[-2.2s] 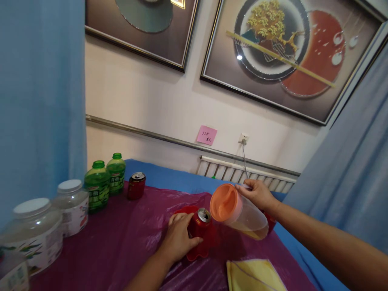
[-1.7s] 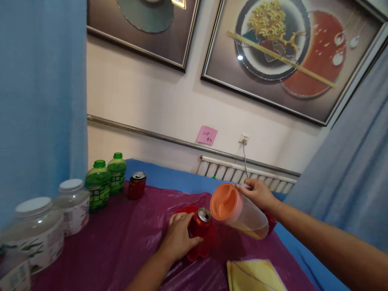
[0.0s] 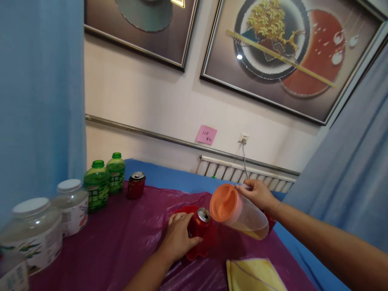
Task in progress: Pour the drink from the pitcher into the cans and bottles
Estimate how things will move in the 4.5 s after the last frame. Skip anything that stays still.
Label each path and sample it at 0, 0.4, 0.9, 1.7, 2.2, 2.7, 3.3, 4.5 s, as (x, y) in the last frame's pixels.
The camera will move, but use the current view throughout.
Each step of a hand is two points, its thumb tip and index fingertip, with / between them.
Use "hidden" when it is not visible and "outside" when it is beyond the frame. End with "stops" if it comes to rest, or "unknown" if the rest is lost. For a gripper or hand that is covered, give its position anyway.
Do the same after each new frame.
red can with silver top: (199, 223) (199, 224) (200, 224) (200, 223) (199, 223) (196, 218) (195, 217) (232, 235)
left hand: (199, 241)/(195, 214) (199, 241)/(195, 215) (199, 242)/(196, 215) (200, 242)/(196, 215) (199, 242)/(196, 215) (198, 232)/(195, 212) (198, 229)/(193, 208) (204, 235)/(201, 209)
right hand: (236, 187)/(251, 192) (236, 187)/(251, 193) (236, 187)/(251, 193) (236, 187)/(251, 193) (237, 190)/(251, 197) (256, 194)/(259, 207) unknown

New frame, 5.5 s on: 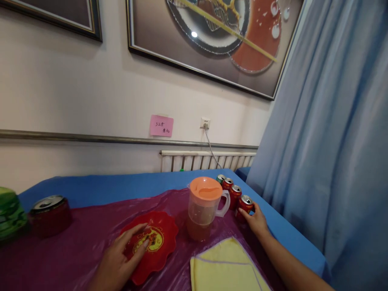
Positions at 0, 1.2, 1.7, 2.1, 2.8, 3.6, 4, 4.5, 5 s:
red can with black band: (51, 216) (51, 216) (34, 232) (67, 219) (151, 241) (158, 244) (157, 245) (156, 244) (146, 235)
left hand: (147, 239)/(146, 227) (124, 243)/(126, 230) unknown
right hand: (241, 208)/(247, 202) (83, 265)/(72, 257) (11, 252)/(26, 219) (62, 234)/(49, 212) (151, 258)/(167, 216) (159, 256)/(171, 222) (154, 259)/(167, 221) (157, 258)/(167, 221) (160, 256)/(168, 225)

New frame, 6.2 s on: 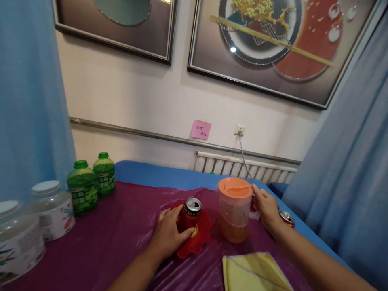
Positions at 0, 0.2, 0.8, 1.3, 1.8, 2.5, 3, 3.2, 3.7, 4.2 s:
clear pitcher with orange lid: (235, 210) (234, 208) (229, 200) (225, 201) stops
left hand: (191, 228)/(188, 208) (191, 230)/(189, 208) (191, 234)/(189, 209) stops
right hand: (252, 186)/(257, 201) (244, 177)/(253, 190) (227, 168)/(242, 176) (223, 170)/(239, 175) stops

